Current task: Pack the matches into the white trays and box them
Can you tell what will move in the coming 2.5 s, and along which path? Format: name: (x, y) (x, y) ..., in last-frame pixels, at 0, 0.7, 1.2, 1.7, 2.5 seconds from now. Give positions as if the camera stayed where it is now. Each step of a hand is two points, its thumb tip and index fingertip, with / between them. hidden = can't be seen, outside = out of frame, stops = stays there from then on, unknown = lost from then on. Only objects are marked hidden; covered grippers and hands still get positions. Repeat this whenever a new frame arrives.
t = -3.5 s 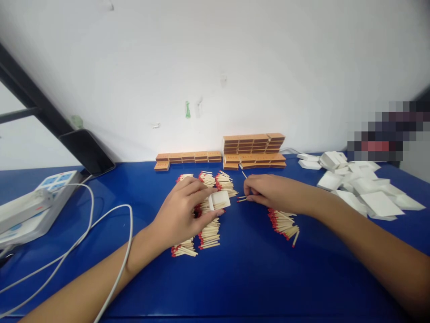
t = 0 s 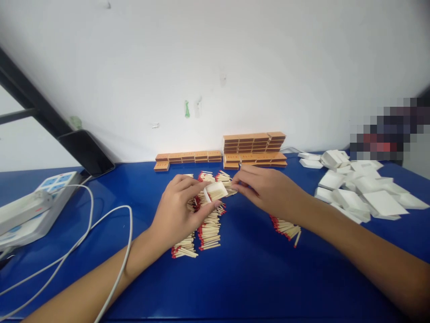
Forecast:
white matchbox tray: (216, 191) (214, 190) (214, 191) (215, 191) (220, 201)
left hand: (220, 202)/(215, 184) (219, 200)/(212, 183) (219, 201)/(214, 184) (219, 201)/(214, 185) (226, 213)/(224, 192)
right hand: (233, 187)/(236, 190) (236, 194)/(240, 198) (235, 192)/(238, 196) (233, 197)/(237, 202) (228, 196)/(233, 203)

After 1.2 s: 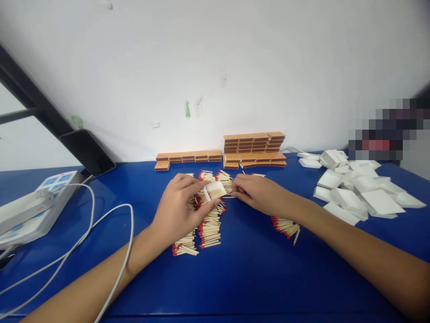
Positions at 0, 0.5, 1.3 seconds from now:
white matchbox tray: (215, 190) (215, 190) (220, 200)
left hand: (220, 200)/(215, 184) (220, 200)/(214, 184) (227, 212)/(224, 192)

